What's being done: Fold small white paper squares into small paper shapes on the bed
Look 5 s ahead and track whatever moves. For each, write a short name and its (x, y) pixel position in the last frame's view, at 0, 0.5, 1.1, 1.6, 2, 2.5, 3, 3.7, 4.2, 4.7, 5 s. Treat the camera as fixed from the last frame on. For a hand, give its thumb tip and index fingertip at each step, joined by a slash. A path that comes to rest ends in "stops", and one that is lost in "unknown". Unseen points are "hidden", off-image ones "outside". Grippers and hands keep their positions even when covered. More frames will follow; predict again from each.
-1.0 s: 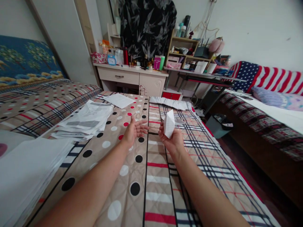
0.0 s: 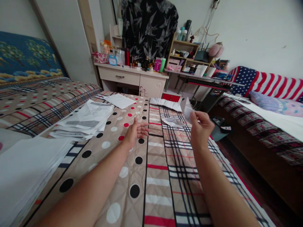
small folded white paper boat: (188, 110) (175, 117) (175, 117) (171, 122) (170, 122) (174, 122) stops
left hand: (136, 117)/(148, 125) (137, 117)/(149, 126) (138, 117)/(149, 126) (139, 117)/(149, 127) (140, 118)/(149, 127) (138, 119)/(144, 122) (106, 154)/(108, 153) (57, 158)/(50, 146) (56, 156)/(48, 148) (52, 156)/(45, 153) (52, 155)/(44, 153)
right hand: (190, 113)/(189, 114) (181, 117)/(179, 115) (181, 117)/(179, 115) (176, 122)/(174, 122) (177, 124)/(174, 122) (142, 143)/(138, 137) (141, 146)/(136, 145) stops

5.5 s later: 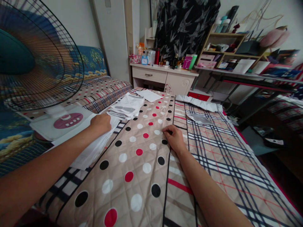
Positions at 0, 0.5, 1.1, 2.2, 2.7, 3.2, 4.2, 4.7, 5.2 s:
white paper square with writing: hidden hidden hidden (160, 118) (164, 119) (166, 118) (177, 137) (171, 133) (173, 133)
white paper square: (98, 140) (98, 140) (97, 133) hidden hidden hidden (157, 128) (105, 118) (101, 133)
right hand: (167, 133)/(163, 131) (167, 133)/(163, 131) (167, 133)/(163, 131) (179, 132)/(174, 127) (167, 143)/(171, 142) (172, 127)/(173, 128) (179, 126)/(179, 127) (179, 127)/(179, 129) (180, 127)/(189, 121)

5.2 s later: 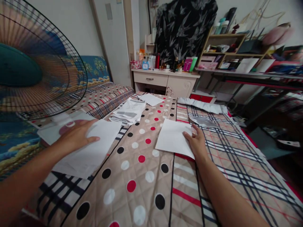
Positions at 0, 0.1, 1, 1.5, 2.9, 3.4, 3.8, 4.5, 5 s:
white paper square with writing: (176, 137) (176, 137) (176, 151) (172, 148) (175, 143) stops
right hand: (182, 131)/(192, 125) (183, 131)/(189, 126) (185, 154)/(186, 153) (183, 149)/(190, 141) (189, 140)/(189, 145) (189, 139)/(194, 150) (190, 139)/(195, 149) (191, 138)/(196, 150) (191, 138)/(194, 147)

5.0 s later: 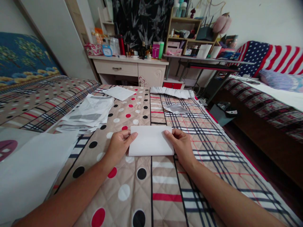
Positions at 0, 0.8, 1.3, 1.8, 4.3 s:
white paper square with writing: (151, 141) (151, 141) (151, 141) (151, 141) (160, 144)
left hand: (139, 134)/(136, 140) (139, 134)/(137, 138) (138, 133)/(136, 139) (137, 132)/(134, 141) (155, 153)/(155, 135)
right hand: (165, 131)/(170, 139) (165, 132)/(168, 140) (166, 131)/(168, 140) (166, 131)/(169, 141) (132, 146)/(141, 129)

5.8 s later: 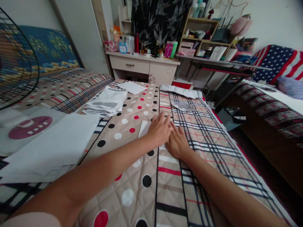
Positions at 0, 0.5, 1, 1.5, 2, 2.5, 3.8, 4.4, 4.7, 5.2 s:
white paper square with writing: (145, 129) (155, 134) (154, 123) (162, 109) (162, 101) (164, 102) (154, 102) (164, 105) (174, 104) (157, 107)
left hand: (168, 129)/(168, 117) (153, 131)/(153, 120) (144, 102)/(146, 106) (155, 110)/(152, 111) (156, 105)/(154, 106) (160, 109)/(159, 116) (155, 108)/(153, 112) (160, 109)/(159, 115) (151, 105)/(151, 113) (153, 107)/(150, 106)
right hand: (164, 137)/(164, 125) (164, 135)/(165, 124) (160, 123)/(162, 119) (177, 104)/(174, 105) (157, 110)/(156, 116) (160, 110)/(160, 119) (164, 110)/(164, 116) (163, 109)/(162, 116) (168, 108)/(168, 114) (161, 111)/(161, 117)

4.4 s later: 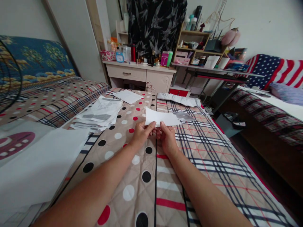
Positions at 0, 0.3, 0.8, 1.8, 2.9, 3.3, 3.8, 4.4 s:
white paper square with writing: (161, 118) (172, 116) (154, 119) (155, 127) (164, 112) (153, 118) stops
left hand: (157, 123)/(156, 129) (148, 118)/(148, 126) (150, 119)/(147, 118) (145, 118)/(143, 124) (145, 115)/(146, 115) (150, 123)/(148, 121) (145, 122)/(139, 110) (145, 121)/(142, 113)
right hand: (160, 122)/(160, 131) (166, 120)/(166, 127) (158, 124)/(159, 130) (169, 121)/(169, 125) (170, 122)/(173, 121) (164, 124)/(165, 123) (165, 126)/(165, 124) (165, 126)/(164, 125)

